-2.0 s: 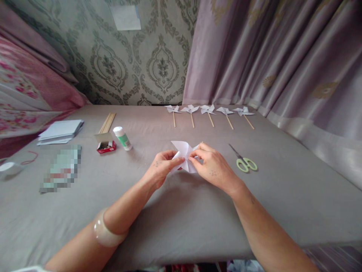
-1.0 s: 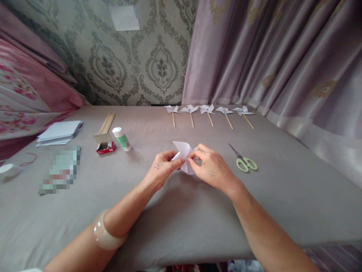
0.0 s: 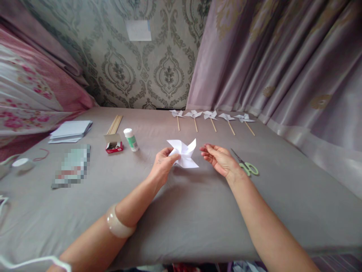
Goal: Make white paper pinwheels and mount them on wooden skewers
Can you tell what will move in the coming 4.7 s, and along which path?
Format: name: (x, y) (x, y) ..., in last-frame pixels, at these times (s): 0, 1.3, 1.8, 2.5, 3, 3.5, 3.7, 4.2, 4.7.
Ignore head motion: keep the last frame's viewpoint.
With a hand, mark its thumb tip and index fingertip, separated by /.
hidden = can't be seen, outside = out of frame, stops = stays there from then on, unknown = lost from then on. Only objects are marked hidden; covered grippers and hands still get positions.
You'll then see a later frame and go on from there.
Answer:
left hand: (181, 156)/(179, 153) (187, 155)/(184, 152) (188, 155)/(184, 152) (188, 154)/(184, 152) (187, 156)/(185, 153) (188, 156)/(189, 153) (188, 156)/(189, 155) (188, 158)/(190, 158) (183, 162)/(190, 158)
right hand: (203, 146)/(205, 147) (189, 157)/(186, 157) (189, 155)/(188, 156) (189, 155)/(188, 156) (189, 154)/(188, 156) (189, 154)/(188, 156) (189, 155)/(188, 157) (187, 157)/(187, 158) (186, 157)/(185, 159)

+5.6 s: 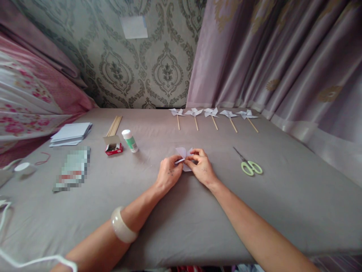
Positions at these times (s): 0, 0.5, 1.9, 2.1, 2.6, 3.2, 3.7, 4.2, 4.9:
white paper pinwheel: (184, 159) (185, 158) (189, 152) (190, 153) (190, 153) (190, 154) (185, 153) (184, 151) (186, 155)
left hand: (181, 163)/(187, 160) (181, 163)/(187, 161) (190, 156)/(187, 155) (191, 156)/(187, 155) (187, 154)/(187, 153) (188, 154)/(186, 152) (185, 152)/(185, 152) (183, 151)/(185, 150) (188, 155)/(187, 157)
right hand: (184, 159)/(184, 161) (184, 159)/(184, 161) (189, 154)/(190, 150) (189, 154)/(189, 151) (190, 154)/(189, 151) (195, 149)/(190, 152) (198, 149)/(199, 145) (194, 154)/(191, 156) (189, 159)/(189, 157)

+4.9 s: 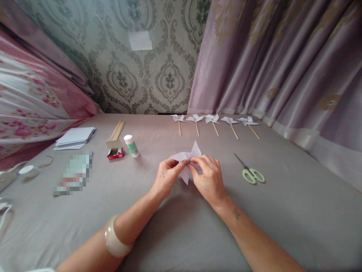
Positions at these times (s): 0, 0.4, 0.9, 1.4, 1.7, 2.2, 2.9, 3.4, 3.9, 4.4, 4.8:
left hand: (189, 161)/(188, 163) (192, 166)/(191, 162) (191, 167)/(190, 163) (188, 171)/(189, 168) (188, 167)/(187, 165) (188, 168)/(190, 164) (189, 167)/(190, 164) (190, 165)/(188, 165) (189, 164)/(187, 161) (192, 167)/(190, 160) (189, 163)/(187, 162)

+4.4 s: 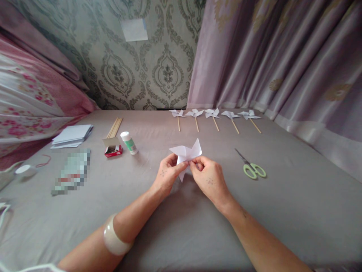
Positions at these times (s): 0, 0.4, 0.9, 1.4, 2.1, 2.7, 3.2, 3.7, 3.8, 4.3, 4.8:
left hand: (190, 163)/(189, 156) (187, 160)/(186, 158) (188, 160)/(187, 158) (189, 162)/(187, 160) (186, 159)/(185, 159) (185, 157)/(186, 159) stops

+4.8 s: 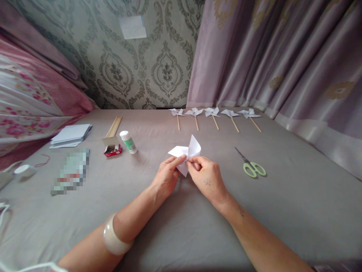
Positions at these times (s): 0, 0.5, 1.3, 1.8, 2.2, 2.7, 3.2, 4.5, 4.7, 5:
right hand: (190, 163)/(187, 165) (191, 163)/(187, 166) (192, 162)/(189, 164) (191, 161)/(188, 163) (190, 161)/(189, 164) (191, 161)/(191, 164) (190, 162)/(189, 166) (191, 162)/(190, 166) (190, 162)/(189, 166) (203, 148)/(202, 152)

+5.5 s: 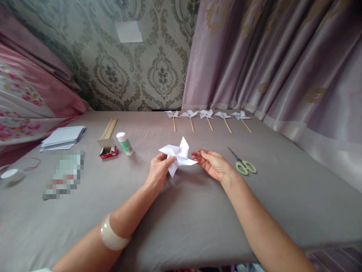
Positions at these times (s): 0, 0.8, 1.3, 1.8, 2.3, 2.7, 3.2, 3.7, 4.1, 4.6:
white paper pinwheel: (178, 156) (175, 155) (176, 156) (175, 155) (169, 152) stops
small metal thumbtack: hidden hidden hidden hidden (193, 158) (193, 158) (194, 157) (191, 156) (190, 164) (189, 165)
left hand: (179, 158)/(177, 154) (175, 156)/(173, 152) (174, 158)/(173, 154) (173, 158)/(173, 153) (169, 154)/(168, 151) stops
right hand: (199, 153)/(200, 151) (202, 152)/(201, 149) (197, 159)/(196, 156) (195, 159)/(196, 157) (204, 152)/(205, 153) (194, 158)/(192, 158) (195, 156)/(194, 156) (193, 156)/(191, 157) (197, 158)/(195, 157) (190, 165)/(188, 164)

